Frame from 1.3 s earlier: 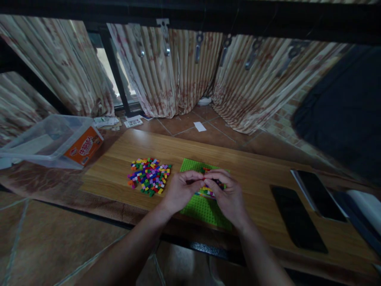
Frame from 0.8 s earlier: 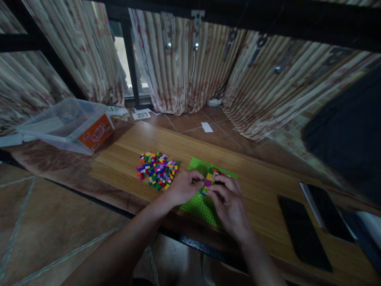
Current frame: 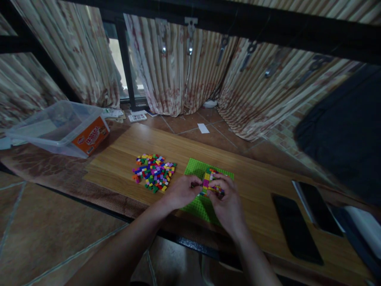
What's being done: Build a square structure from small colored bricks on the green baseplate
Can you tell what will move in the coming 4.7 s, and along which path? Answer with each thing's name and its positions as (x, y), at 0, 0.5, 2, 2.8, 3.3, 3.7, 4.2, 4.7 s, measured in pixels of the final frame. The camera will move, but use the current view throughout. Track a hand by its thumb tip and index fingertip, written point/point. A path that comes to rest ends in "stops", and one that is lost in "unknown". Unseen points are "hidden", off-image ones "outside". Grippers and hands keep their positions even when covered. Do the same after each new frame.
yellow brick: hidden hidden hidden hidden hidden (193, 169) (227, 178) (236, 176)
left hand: (202, 188)/(205, 190) (207, 188)/(206, 187) (172, 165)/(174, 166) (179, 166)/(180, 170) (180, 171)/(178, 173) (202, 173)/(198, 172) (228, 178)/(226, 177) (216, 166)/(214, 166)
right hand: (210, 189)/(208, 188) (227, 184)/(226, 183) (216, 182)/(221, 175) (219, 183)/(222, 173) (219, 183)/(220, 174) (229, 176)/(226, 172) (224, 180)/(223, 176) (235, 179)/(234, 170)

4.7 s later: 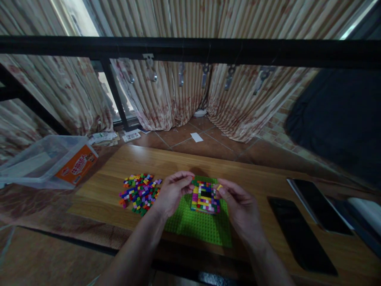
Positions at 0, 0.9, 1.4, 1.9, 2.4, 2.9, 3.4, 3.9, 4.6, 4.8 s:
yellow brick: (220, 187) (195, 188) (196, 186) (196, 186) hidden hidden hidden hidden hidden hidden
left hand: (198, 180)/(197, 179) (196, 182)/(195, 186) (195, 189)/(198, 189) (191, 185)/(195, 188) (192, 185)/(196, 188) (193, 182)/(195, 189) (190, 177)/(192, 180) (190, 181)/(194, 174) (197, 180)/(194, 192) (197, 182)/(193, 190)
right hand: (219, 190)/(218, 181) (197, 185)/(197, 184) (198, 185)/(198, 182) (200, 183)/(198, 182) (200, 182)/(201, 180) (199, 183)/(199, 180) (202, 181)/(202, 177) (198, 186)/(194, 179) (198, 186)/(194, 185) (199, 186)/(196, 186)

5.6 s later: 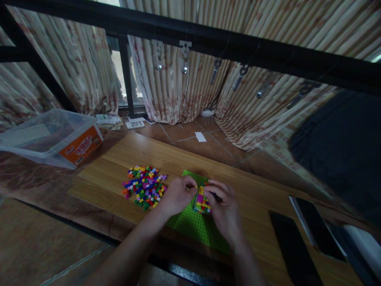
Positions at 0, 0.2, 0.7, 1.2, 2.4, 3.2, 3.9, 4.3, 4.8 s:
light pink brick: hidden hidden hidden hidden hidden hidden (186, 187) (196, 187) (198, 190)
left hand: (196, 189)/(199, 191) (195, 190)/(199, 191) (197, 192)/(202, 193) (199, 192)/(203, 192) (199, 187)/(203, 189) (204, 187)/(203, 187) (186, 165)/(195, 173) (186, 164)/(205, 171) (196, 170)/(210, 174)
right hand: (206, 192)/(203, 190) (204, 192)/(202, 190) (205, 190)/(205, 189) (207, 189)/(206, 189) (209, 189)/(208, 184) (210, 190)/(208, 184) (218, 188)/(214, 183) (198, 194)/(195, 185) (199, 194)/(196, 190)

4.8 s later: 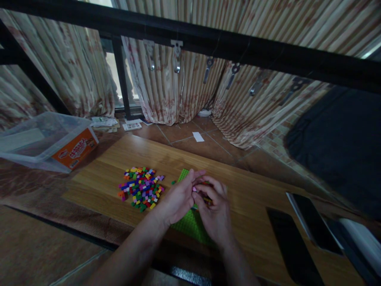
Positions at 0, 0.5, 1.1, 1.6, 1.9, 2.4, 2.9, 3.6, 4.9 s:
light pink brick: (195, 190) (202, 186) (206, 188) (198, 194) (199, 193) (199, 193) (200, 192) (199, 190) hidden
left hand: (192, 170)/(206, 173) (203, 185)/(204, 183) (206, 185)/(203, 185) (197, 190)/(199, 197) (197, 194)/(202, 198) (197, 195)/(202, 200) (197, 197)/(202, 198) (191, 190)/(198, 189) (193, 187)/(196, 186)
right hand: (195, 193)/(193, 189) (203, 191)/(201, 186) (209, 190)/(206, 190) (202, 191)/(202, 191) (201, 191)/(202, 190) (203, 189)/(204, 186) (203, 189)/(203, 186) (203, 189)/(204, 186) (210, 186)/(208, 183)

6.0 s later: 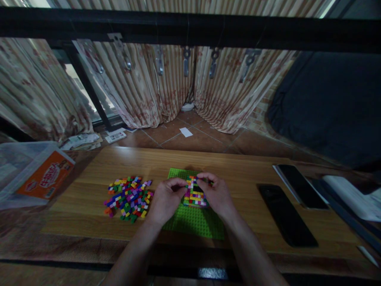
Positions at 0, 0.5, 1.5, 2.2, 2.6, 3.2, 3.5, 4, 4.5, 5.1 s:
magenta brick: hidden hidden hidden (151, 194) (156, 183) (178, 181) (185, 184) (187, 187) (187, 191) (189, 192)
left hand: (187, 189)/(189, 189) (186, 190)/(188, 186) (185, 184)/(187, 189) (147, 200)/(155, 198) (155, 187)/(159, 188) (182, 187)/(181, 183) (190, 187)/(188, 186) (193, 192)/(191, 193) (177, 190)/(182, 193) (185, 192)/(189, 195)
right hand: (199, 180)/(196, 178) (199, 181)/(196, 178) (198, 183)/(197, 179) (198, 182)/(198, 179) (198, 182)/(197, 178) (189, 182)/(186, 179) (189, 185)/(186, 185) (191, 187)/(188, 187) (191, 189)/(190, 188) (190, 189)/(192, 186)

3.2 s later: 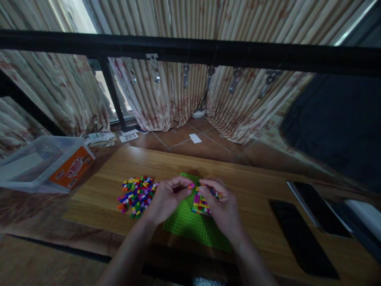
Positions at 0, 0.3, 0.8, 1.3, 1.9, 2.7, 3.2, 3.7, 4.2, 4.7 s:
magenta brick: (191, 186) (198, 189) (200, 192) (198, 197) (200, 198) (200, 198) (199, 198) hidden hidden hidden
left hand: (194, 191)/(194, 187) (203, 193)/(201, 192) (205, 198)/(203, 199) (188, 194)/(193, 198) (195, 197)/(198, 201) (195, 196)/(198, 200) (193, 196)/(197, 196) (200, 195)/(200, 185) (196, 197)/(197, 197) (189, 199)/(198, 198)
right hand: (202, 188)/(199, 184) (201, 191)/(198, 190) (203, 193)/(200, 193) (202, 195)/(201, 193) (201, 195)/(202, 192) (202, 193)/(203, 188) (202, 193)/(203, 186) (201, 192)/(199, 190) (206, 190)/(202, 191) (196, 196)/(196, 197)

